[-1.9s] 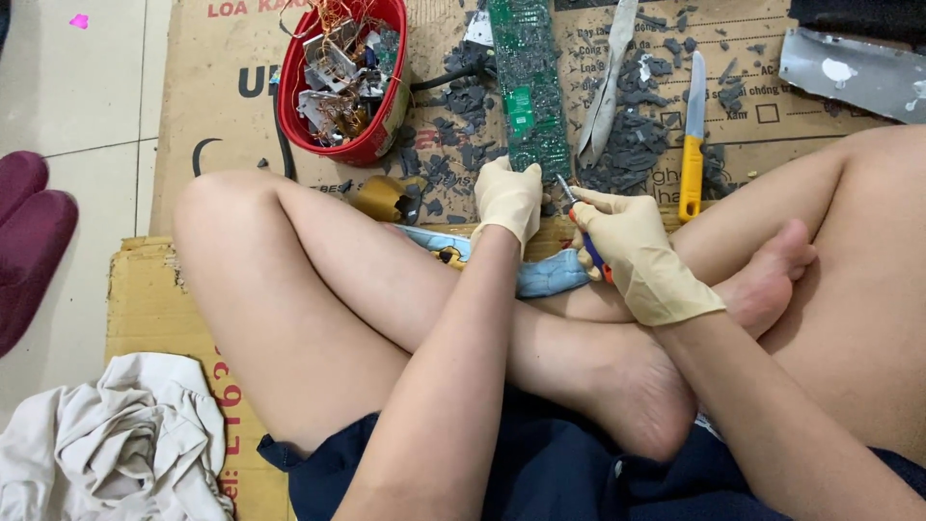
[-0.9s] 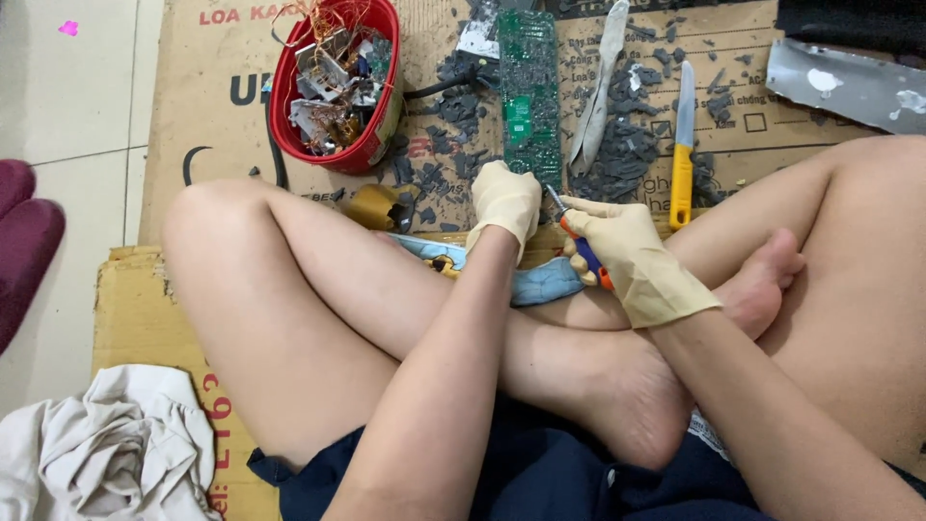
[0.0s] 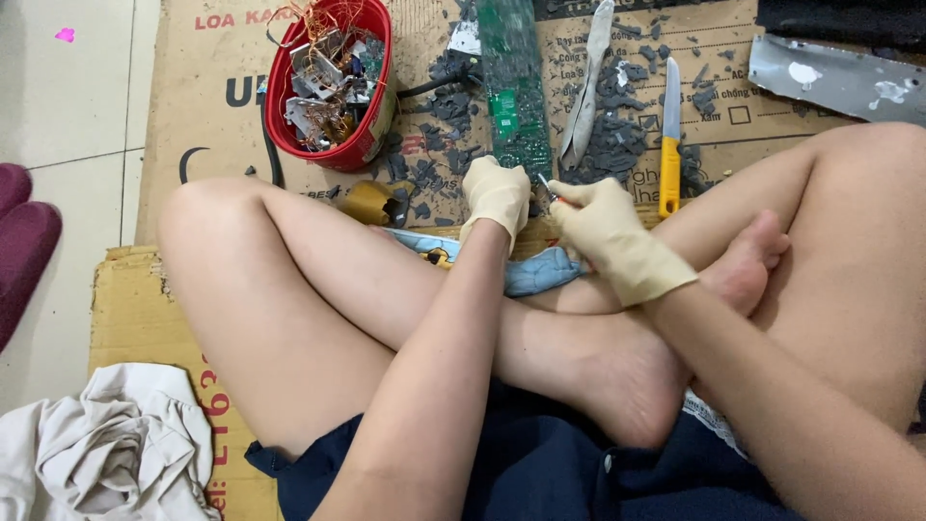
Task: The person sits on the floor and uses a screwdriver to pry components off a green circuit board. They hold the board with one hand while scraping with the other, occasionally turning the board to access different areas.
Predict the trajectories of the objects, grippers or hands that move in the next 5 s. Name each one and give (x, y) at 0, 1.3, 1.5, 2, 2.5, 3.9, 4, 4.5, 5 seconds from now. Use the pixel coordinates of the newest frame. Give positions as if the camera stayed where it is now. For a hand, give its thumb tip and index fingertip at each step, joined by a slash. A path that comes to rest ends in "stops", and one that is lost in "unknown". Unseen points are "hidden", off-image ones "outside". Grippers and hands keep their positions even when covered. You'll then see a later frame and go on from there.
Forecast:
green circuit board: (514, 84) (523, 91) (520, 100) (524, 88) (533, 95) (540, 97) (539, 95) (539, 105) (508, 38)
screwdriver with orange and blue handle: (564, 214) (568, 218) (577, 226) (576, 212) (568, 219) (565, 212) (561, 214) (572, 217) (586, 152)
left hand: (518, 168)/(501, 170) (519, 166)/(505, 163) (515, 169)/(495, 163) (530, 160)/(507, 157) (510, 155)/(487, 153) (523, 164)/(513, 162) (520, 163)/(510, 161) (517, 161)/(504, 161) (470, 120)/(472, 115)
right hand: (554, 210)/(550, 186) (564, 198)/(562, 187) (562, 210)/(559, 196) (571, 200)/(565, 185) (557, 208)/(553, 191) (552, 220)/(545, 198) (549, 206)/(545, 190) (552, 221)/(546, 199) (579, 157)/(584, 116)

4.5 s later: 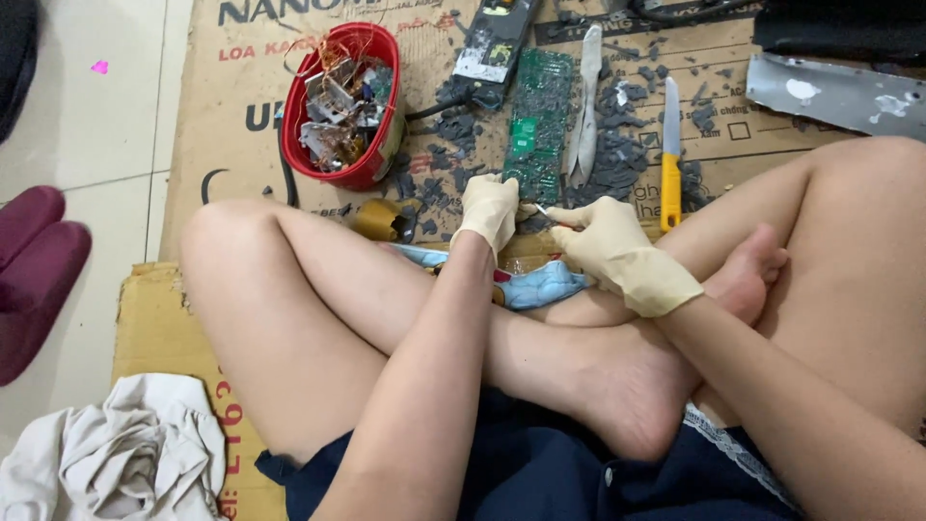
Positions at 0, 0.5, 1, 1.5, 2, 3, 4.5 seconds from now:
green circuit board: (538, 126) (502, 66) (472, 51) (602, 76) (586, 84) (512, 151) (537, 155)
screwdriver with orange and blue handle: (572, 234) (580, 172) (601, 153) (660, 128) (657, 132) (592, 180) (540, 219)
left hand: (518, 181)/(506, 180) (469, 144)/(471, 139) (475, 131)/(469, 121) (538, 146)/(539, 136) (531, 156)/(537, 145) (431, 99)/(544, 97) (557, 121)/(552, 140)
right hand: (552, 239)/(545, 217) (573, 178)/(576, 138) (585, 158)/(589, 160) (607, 120)/(624, 139) (603, 128)/(624, 145) (556, 200)/(571, 204) (543, 196)/(547, 169)

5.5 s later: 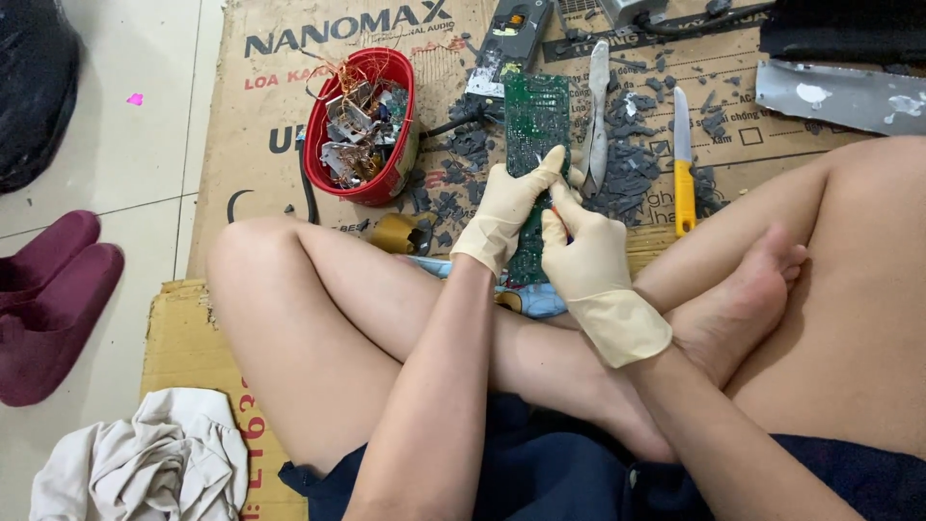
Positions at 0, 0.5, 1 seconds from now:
screwdriver with orange and blue handle: (551, 207) (550, 202) (555, 180)
left hand: (586, 144)/(567, 169) (580, 135)/(561, 163) (514, 115)/(541, 146)
right hand: (551, 217)/(555, 183) (552, 207)/(556, 179) (555, 192)/(552, 152)

